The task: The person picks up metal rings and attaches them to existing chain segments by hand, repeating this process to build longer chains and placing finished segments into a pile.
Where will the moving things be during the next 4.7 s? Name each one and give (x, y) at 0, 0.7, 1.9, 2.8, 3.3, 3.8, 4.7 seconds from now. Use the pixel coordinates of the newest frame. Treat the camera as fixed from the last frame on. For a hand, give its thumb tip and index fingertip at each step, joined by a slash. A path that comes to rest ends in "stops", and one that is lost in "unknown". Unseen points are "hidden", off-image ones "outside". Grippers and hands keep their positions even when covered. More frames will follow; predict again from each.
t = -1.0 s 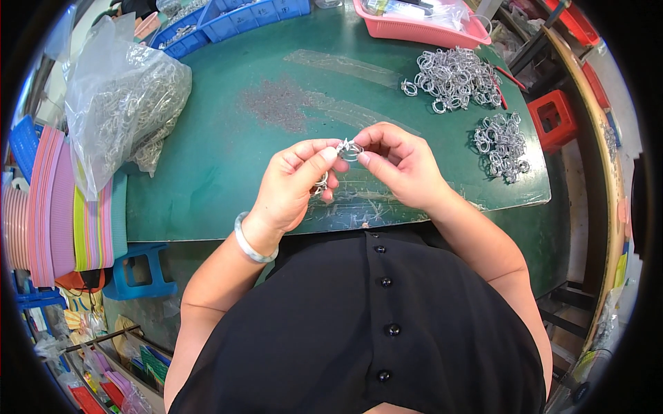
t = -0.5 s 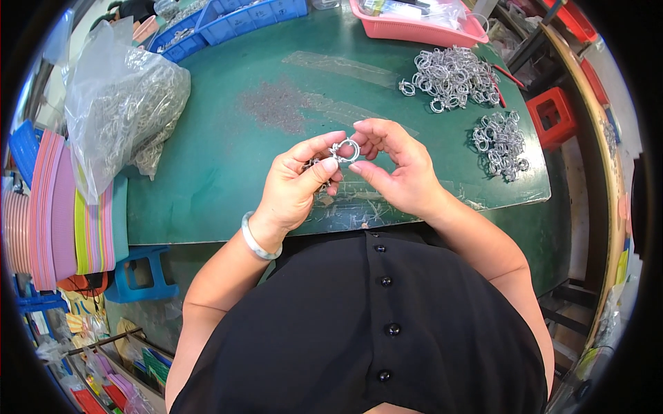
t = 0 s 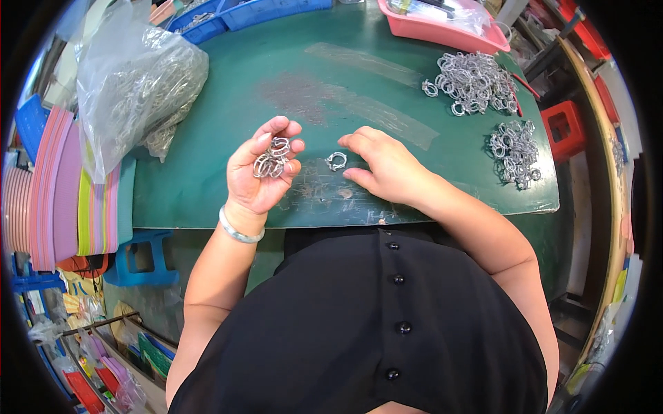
silver metal ring piece: (336, 160) (355, 149) (370, 152) (373, 153) (368, 152) hidden hidden
small bunch of metal rings: (271, 158) (295, 162) (341, 175) (338, 159) (331, 160) (72, 109) hidden
left hand: (263, 136)/(281, 118) (286, 133)/(308, 119) (350, 135)/(369, 152) (359, 156)/(370, 133) (354, 163)/(364, 135) (59, 96)/(65, 85) (90, 55)/(97, 46)
right hand: (350, 172)/(345, 143) (355, 163)/(354, 142) (381, 165)/(374, 139) (385, 163)/(379, 143) (381, 164)/(376, 140) (430, 178)/(429, 164) (443, 190)/(445, 176)

